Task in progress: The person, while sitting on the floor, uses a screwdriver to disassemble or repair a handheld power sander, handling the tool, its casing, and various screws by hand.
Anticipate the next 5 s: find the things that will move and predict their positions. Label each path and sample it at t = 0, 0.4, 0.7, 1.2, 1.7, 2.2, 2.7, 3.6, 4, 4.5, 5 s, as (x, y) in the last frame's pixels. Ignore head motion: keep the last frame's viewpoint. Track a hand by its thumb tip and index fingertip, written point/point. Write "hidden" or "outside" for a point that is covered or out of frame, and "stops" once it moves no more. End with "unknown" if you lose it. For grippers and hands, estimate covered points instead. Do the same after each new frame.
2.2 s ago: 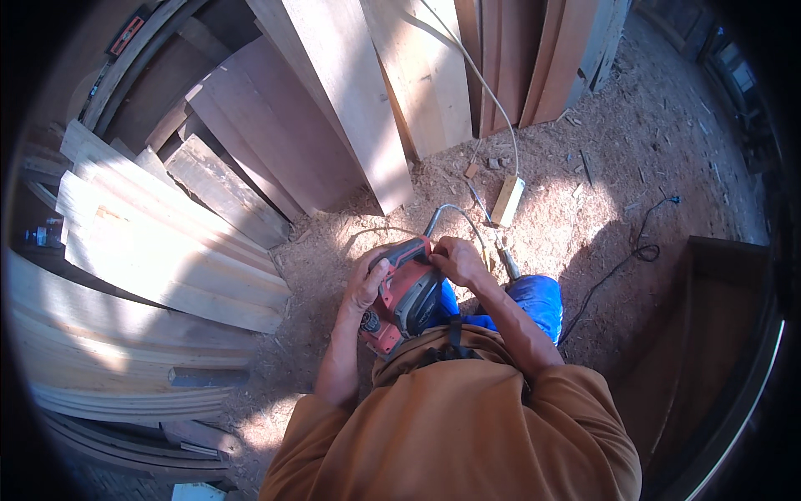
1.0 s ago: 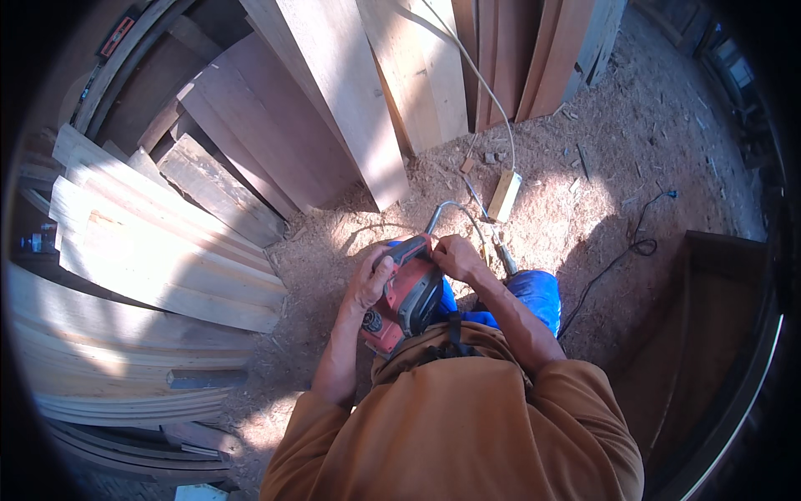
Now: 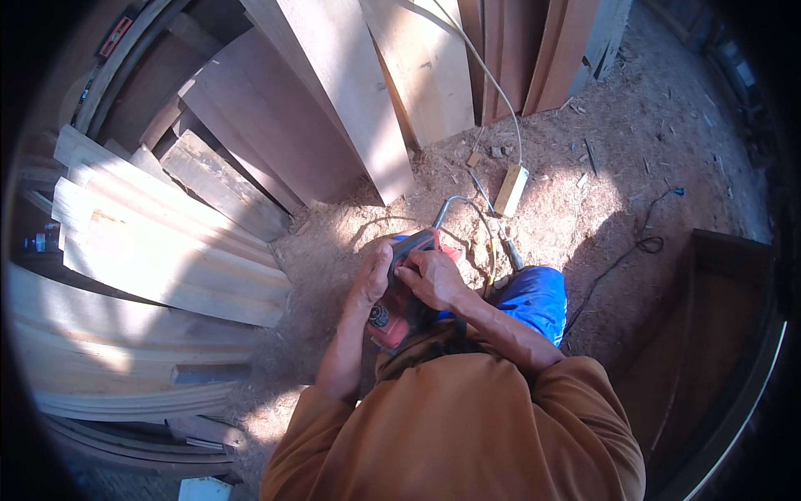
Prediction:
red and grey power sander: (400, 293) (398, 297) (398, 298) (397, 296) (395, 296) (407, 286) (404, 281) (401, 275) stops
left hand: (387, 246)/(406, 243) (386, 246)/(406, 242) (389, 246)/(406, 242) (384, 246)/(402, 243) (381, 245)/(400, 247) (388, 266)/(394, 250) (377, 265)/(384, 254) (367, 253)/(382, 249) (366, 254)/(380, 249) (361, 250)/(378, 247) (359, 249)/(378, 246)
right hand: (399, 274)/(410, 274) (398, 280)/(402, 274) (405, 279)/(407, 274) (397, 278)/(403, 275) (399, 281)/(401, 273) (496, 215)/(499, 214) (470, 213)/(469, 212) (465, 210)/(469, 210) (478, 215)/(475, 214) (467, 211)/(468, 211) (474, 210)/(472, 211)

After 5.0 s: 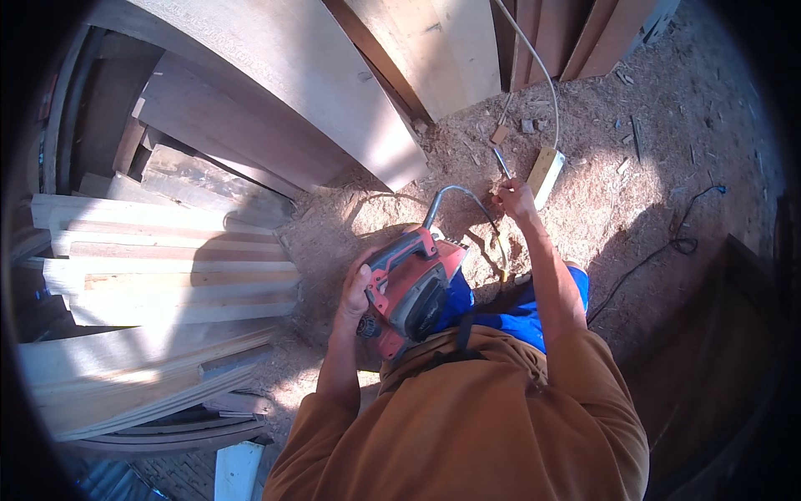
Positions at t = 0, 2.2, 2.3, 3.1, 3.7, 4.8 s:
red and grey power sander: (412, 289) (421, 300) (422, 301) (416, 306) (418, 305) (393, 289)
long screwdriver with black and yellow handle: (506, 170) (499, 219) (464, 229) (454, 213) (442, 222) (498, 345)
left hand: (363, 267)/(386, 250) (408, 279)/(422, 250) (409, 280)/(423, 251) (408, 275)/(423, 253) (406, 279)/(421, 251) (385, 260)/(388, 251)
right hand: (499, 189)/(498, 189) (491, 267)/(495, 267) (476, 267)/(481, 264) (453, 255)/(459, 251) (459, 261)/(462, 255) (535, 370)/(527, 344)

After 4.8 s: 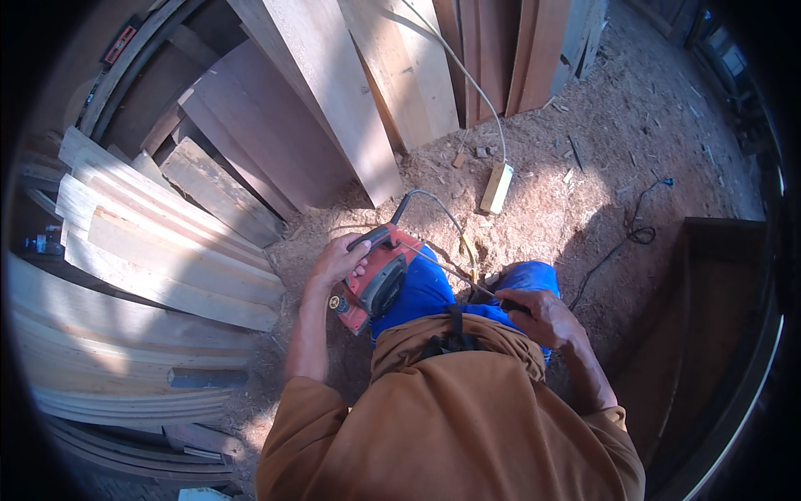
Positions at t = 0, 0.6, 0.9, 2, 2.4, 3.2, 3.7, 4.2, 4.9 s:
red and grey power sander: (374, 277) (374, 276) (374, 276) (375, 276) (376, 276) (376, 276) (375, 276) (378, 276) (407, 281)
long screwdriver with black and yellow handle: (473, 283) (471, 282) (471, 281) (470, 287) (475, 267) (476, 270) (473, 277) (520, 249) (518, 223)
left hand: (368, 245)/(370, 244) (366, 245)/(368, 242) (366, 245)/(369, 243) (366, 244)/(370, 242) (365, 244)/(369, 241) (364, 243)/(369, 241) (365, 242)/(368, 242) (367, 244)/(371, 242) (400, 247)/(405, 244)
right hand: (515, 317)/(502, 295) (513, 311)/(499, 291) (512, 310)/(499, 290) (514, 309)/(508, 300) (529, 288)/(524, 281) (528, 285)/(531, 272) (521, 304)/(520, 280) (541, 281)/(541, 265) (437, 243)/(443, 245)

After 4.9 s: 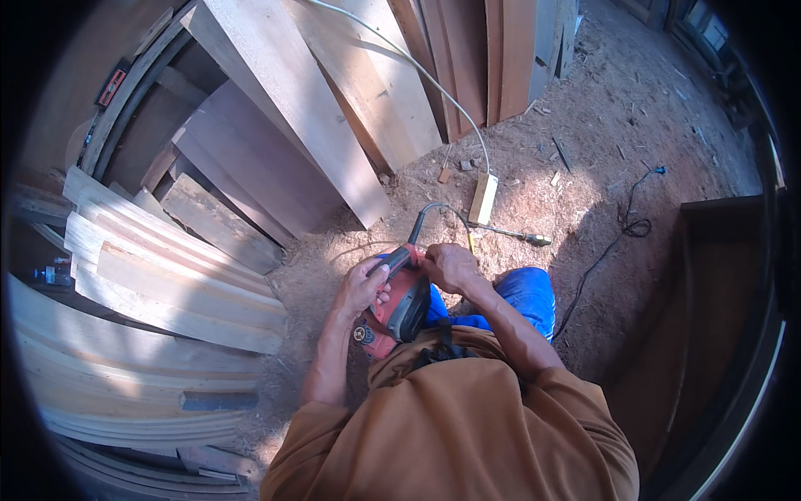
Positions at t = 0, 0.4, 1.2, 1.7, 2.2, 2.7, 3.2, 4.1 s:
long screwdriver with black and yellow handle: (503, 232) (503, 232) (503, 232) (503, 232) (505, 234) (509, 244) (468, 308) (463, 341)
left hand: (386, 267)/(393, 263) (385, 266)/(389, 264) (365, 265)/(377, 265) (361, 264)/(376, 263) (361, 259)/(378, 262) (363, 266)/(376, 258) (382, 269)/(382, 272) (381, 262)/(389, 283)
right hand: (422, 260)/(430, 261) (417, 266)/(422, 262) (464, 219)/(464, 222) (504, 236)/(508, 233) (525, 242)/(528, 236) (540, 287)/(533, 262) (520, 340)/(508, 317) (520, 381)/(495, 355)

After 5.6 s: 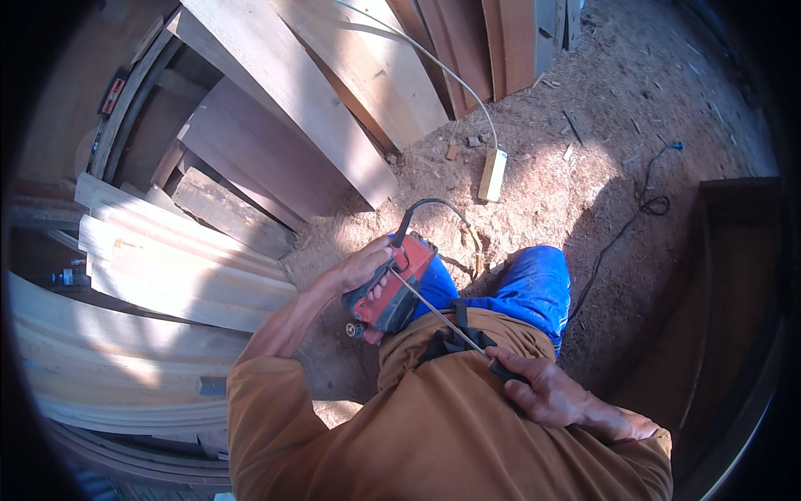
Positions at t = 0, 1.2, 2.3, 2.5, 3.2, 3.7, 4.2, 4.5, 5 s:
long screwdriver with black and yellow handle: (463, 336) (467, 327) (477, 317) (488, 317) (479, 319) (482, 291) (507, 238) (457, 238) (457, 238)
left hand: (387, 249)/(398, 254) (391, 243)/(400, 255) (381, 239)/(391, 247) (375, 240)/(388, 252) (386, 243)/(397, 252) (376, 234)/(391, 244) (371, 236)/(387, 231) (370, 226)/(385, 228) (365, 255)/(375, 248)
right hand: (511, 387)/(493, 350) (527, 370)/(502, 345) (518, 375)/(505, 333) (526, 350)/(516, 310) (524, 373)/(511, 337) (526, 338)/(510, 304) (521, 264)/(525, 248) (387, 301)/(398, 286) (374, 297)/(390, 287)

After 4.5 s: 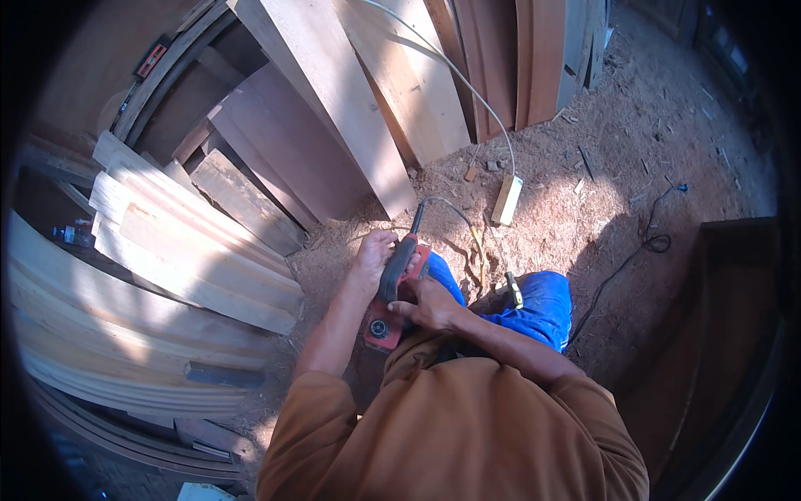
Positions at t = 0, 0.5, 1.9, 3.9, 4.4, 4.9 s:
left hand: (389, 232)/(402, 236) (382, 258)/(391, 253) (393, 273)/(398, 253) (368, 261)/(385, 265) (366, 258)/(385, 262) (369, 249)/(391, 249)
right hand: (399, 306)/(409, 292) (385, 300)/(401, 293) (391, 294)/(404, 287) (432, 260)/(433, 245) (411, 266)/(404, 243) (405, 260)/(408, 246)

